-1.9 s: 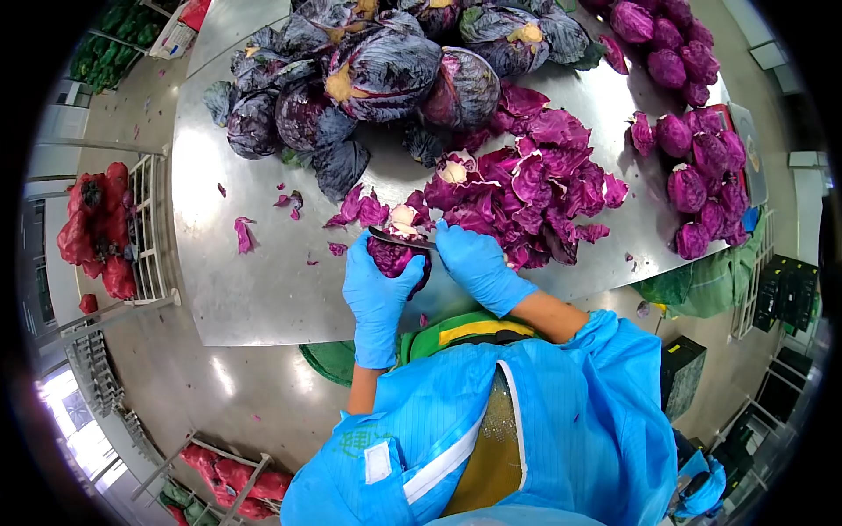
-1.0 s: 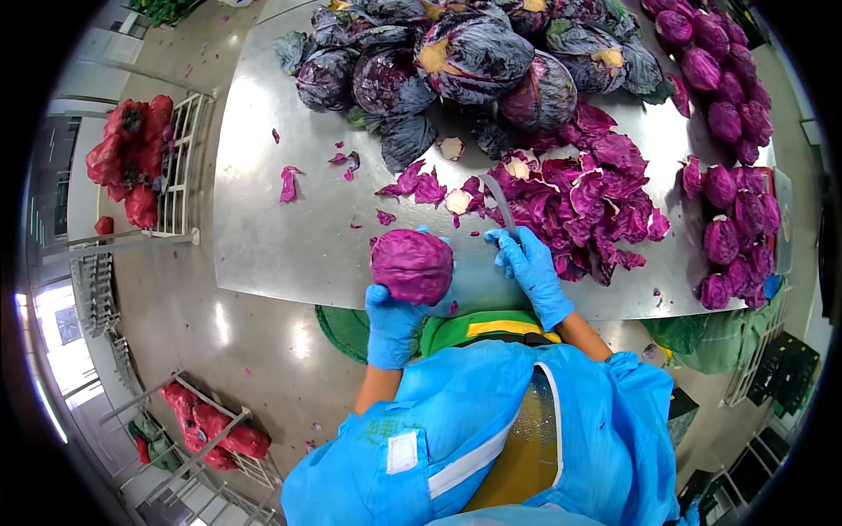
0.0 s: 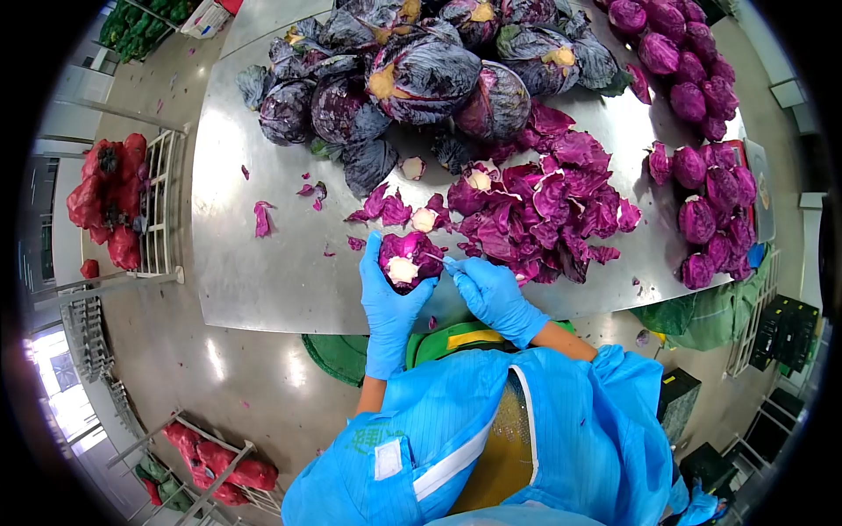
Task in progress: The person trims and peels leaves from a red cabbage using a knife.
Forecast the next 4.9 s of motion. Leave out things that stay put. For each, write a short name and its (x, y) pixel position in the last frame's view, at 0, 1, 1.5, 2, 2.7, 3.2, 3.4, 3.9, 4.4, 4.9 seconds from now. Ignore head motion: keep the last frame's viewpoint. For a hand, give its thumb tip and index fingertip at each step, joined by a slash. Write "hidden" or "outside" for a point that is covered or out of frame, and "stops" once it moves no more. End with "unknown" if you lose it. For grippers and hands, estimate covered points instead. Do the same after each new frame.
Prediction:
small peeled red cabbage: (410, 260) (411, 255) (411, 256) (421, 270) (406, 273) (401, 275) (413, 264) (415, 269) (408, 260) (404, 257)
curved knife with wooden handle: (455, 266) (466, 261) (460, 253) (487, 231) (456, 259) (535, 206) (472, 251) (506, 234) (454, 255) (455, 264)
left hand: (433, 279)/(375, 236) (433, 273)/(378, 224) (432, 271)/(375, 228) (441, 288)/(385, 242) (415, 276)/(378, 240) (398, 287)/(373, 240) (409, 276)/(382, 232) (417, 277)/(391, 235) (400, 269)/(375, 235) (408, 266)/(368, 234)
right hand: (452, 276)/(457, 272) (439, 262)/(451, 258) (436, 250)/(451, 252) (456, 238)/(477, 215) (431, 262)/(408, 227) (493, 200)/(533, 147) (434, 263)/(442, 228) (479, 218)/(484, 212) (422, 272)/(435, 232) (437, 263)/(441, 244)

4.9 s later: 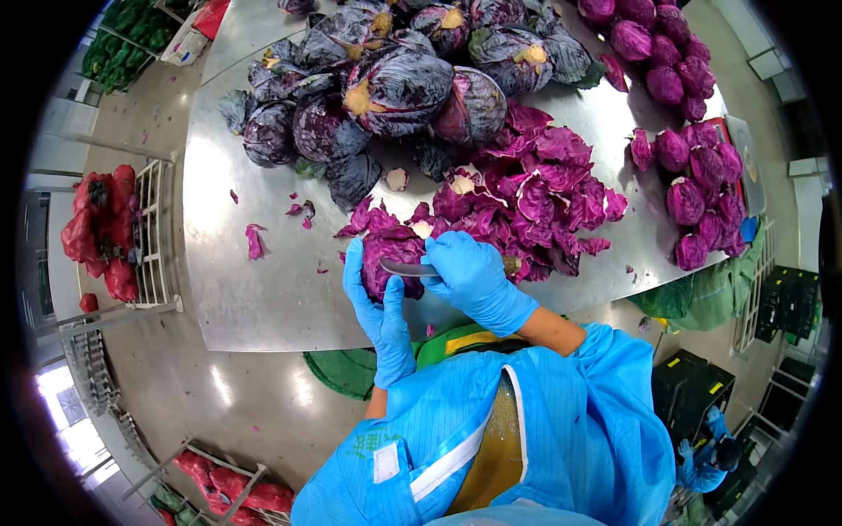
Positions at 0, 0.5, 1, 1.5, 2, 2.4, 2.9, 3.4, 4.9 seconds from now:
small peeled red cabbage: (393, 267) (383, 269) (396, 282) (399, 277) (410, 293) (406, 283) (414, 273) (427, 271) (416, 248)
curved knife with wooden handle: (445, 270) (475, 233) (506, 195) (465, 244) (450, 253) (440, 259) hidden hidden (454, 260)
left hand: (398, 276)/(357, 248) (346, 275)/(363, 248) (356, 279)/(368, 258) (388, 289)/(369, 246) (418, 301)/(400, 257) (413, 288)/(396, 247) (434, 291)/(387, 248) (445, 294)/(396, 238) (439, 266)/(388, 217)
right hand: (427, 270)/(429, 251) (416, 273)/(428, 211) (483, 190)/(492, 148) (431, 275)/(423, 225) (430, 286)/(417, 264) (427, 262)/(420, 254) (439, 268)/(433, 213) (490, 327)/(479, 315) (435, 262)/(433, 242)

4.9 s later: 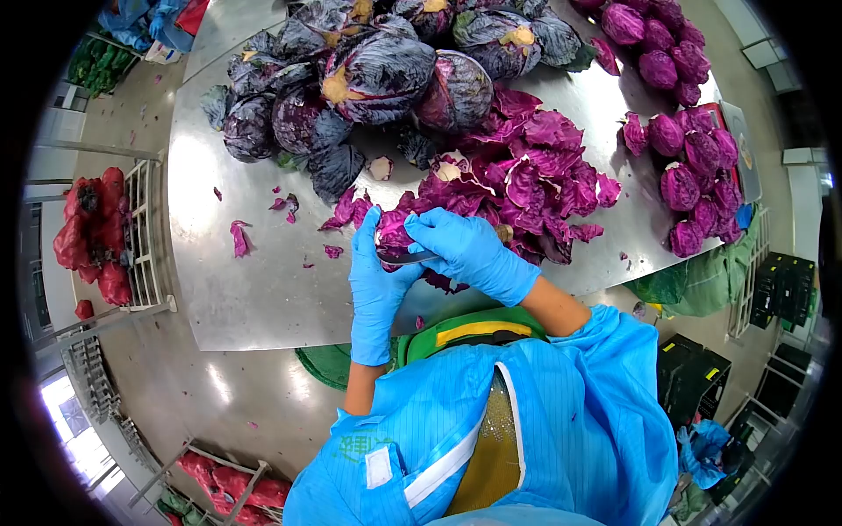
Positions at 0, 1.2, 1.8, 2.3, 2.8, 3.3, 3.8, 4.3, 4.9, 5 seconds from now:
small peeled red cabbage: (401, 239) (377, 271) (370, 279) (371, 283) (370, 274) (370, 279) (371, 278) (397, 262) stops
curved knife with wooden handle: (441, 251) (415, 250) (410, 257) (402, 263) (411, 256) (409, 261) (413, 258) (446, 260) (461, 267) (460, 266)
left hand: (425, 257)/(371, 208) (380, 289)/(352, 272) (364, 295)/(351, 287) (352, 299)/(354, 302) (372, 302)/(346, 279) (360, 309)/(350, 298) (337, 308)/(321, 298) (423, 284)/(359, 245) (410, 291)/(363, 239) (409, 291)/(364, 237)
right hand: (420, 254)/(418, 233) (384, 270)/(383, 233) (382, 275)/(374, 237) (378, 279)/(371, 243) (381, 271)/(383, 234) (379, 276)/(376, 239) (383, 273)/(382, 236) (423, 268)/(414, 226) (432, 286)/(461, 271) (429, 283)/(459, 267)

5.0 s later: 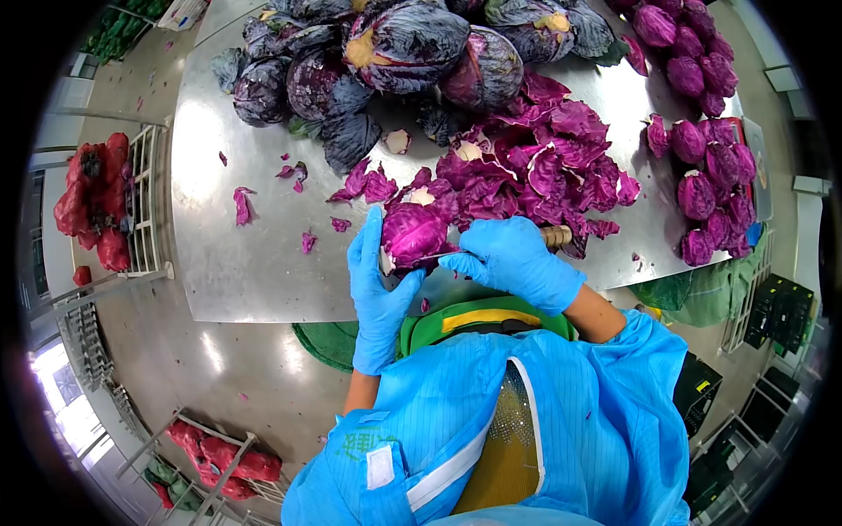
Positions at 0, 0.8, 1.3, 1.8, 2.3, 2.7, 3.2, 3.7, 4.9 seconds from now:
small peeled red cabbage: (413, 238) (412, 225) (416, 226) (412, 226) (404, 229) (402, 228) (410, 252) (409, 259) (448, 248)
curved knife with wooden handle: (476, 250) (477, 219) (482, 221) (490, 205) (443, 219) (441, 215) (449, 233) (448, 245) (504, 244)
left hand: (419, 273)/(378, 212) (412, 252)/(378, 193) (420, 256)/(390, 190) (422, 247)/(377, 196) (390, 235)/(373, 200) (381, 230)/(371, 202) (377, 243)/(374, 226) (401, 274)/(376, 232) (464, 279)/(433, 206)
right hand: (443, 266)/(475, 251) (421, 246)/(462, 229) (424, 242)/(467, 241) (442, 225)/(451, 191) (406, 240)/(416, 187) (402, 239)/(415, 186) (410, 266)/(420, 205) (415, 276)/(417, 216) (472, 259)/(474, 241)

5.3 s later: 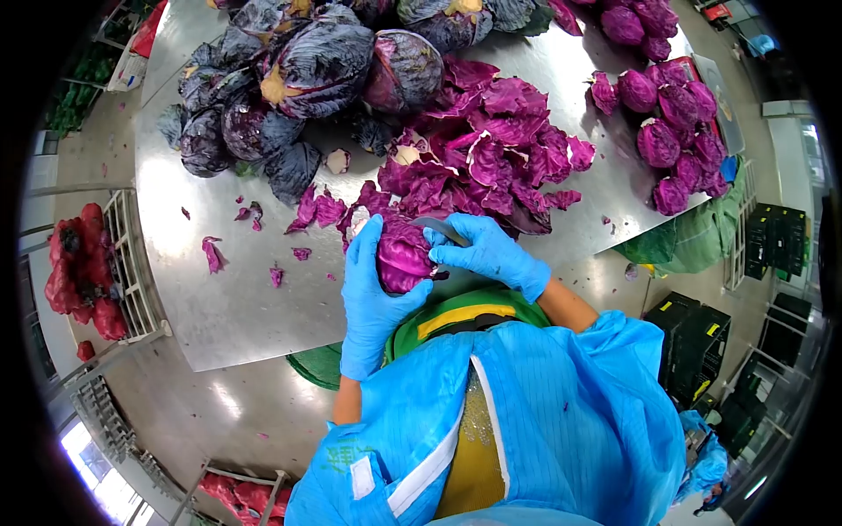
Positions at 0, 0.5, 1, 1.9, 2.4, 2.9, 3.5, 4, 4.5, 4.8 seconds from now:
small peeled red cabbage: (403, 254) (410, 250) (413, 247) (416, 246) (406, 241) (408, 239) (407, 236) (403, 247) (399, 255) (401, 254)
curved knife with wooden handle: (464, 242) (459, 243) (465, 220) (465, 232) (476, 249) (482, 245) (493, 215) (461, 228) (456, 261) (458, 261)
left hand: (425, 283)/(377, 218) (436, 275)/(384, 209) (433, 273)/(388, 205) (433, 267)/(387, 200) (432, 263)/(371, 202) (436, 260)/(375, 199) (431, 258)/(369, 198) (430, 267)/(369, 210) (435, 270)/(363, 233) (435, 267)/(365, 231)
right hand: (432, 259)/(429, 240) (440, 241)/(437, 217) (433, 241)/(428, 223) (441, 235)/(448, 226) (453, 250)/(466, 245) (451, 240)/(465, 236) (453, 209)/(458, 183) (429, 240)/(432, 228) (430, 274)/(426, 244) (435, 271)/(430, 238)

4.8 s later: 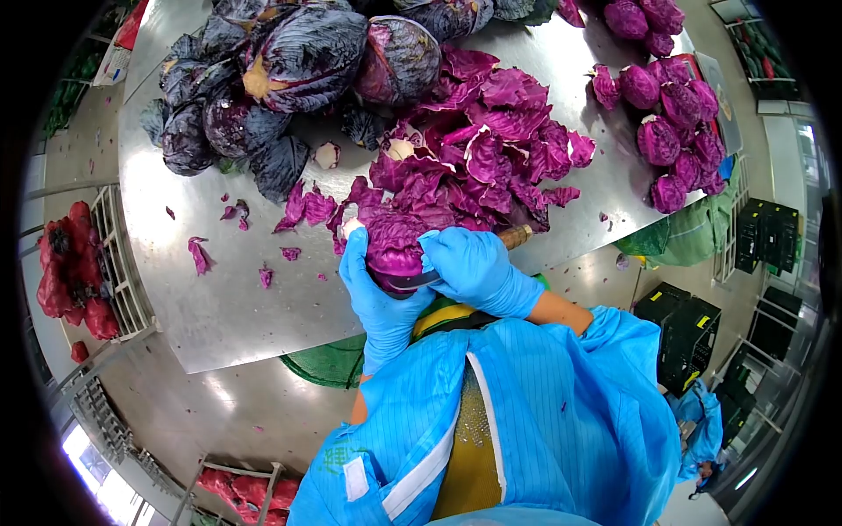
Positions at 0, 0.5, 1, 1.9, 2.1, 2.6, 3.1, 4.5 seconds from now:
small peeled red cabbage: (396, 256) (400, 251) (402, 248) (394, 246) (386, 247) (368, 241) (408, 291) (359, 269)
curved knife with wooden handle: (455, 264) (461, 258) (483, 241) (505, 221) (490, 224) (485, 233) (449, 244) (424, 190)
left hand: (431, 268)/(358, 234) (431, 268)/(362, 227) (429, 266)/(359, 223) (422, 260)/(352, 223) (415, 262)/(348, 229) (402, 254)/(330, 207) (363, 297)/(396, 236) (312, 263)/(386, 234)
right hand: (431, 274)/(426, 240) (434, 265)/(432, 237) (443, 243)/(455, 209) (471, 207)/(481, 186) (453, 223)/(454, 204) (464, 200)/(446, 199) (422, 294)/(381, 231) (420, 196)/(419, 168)

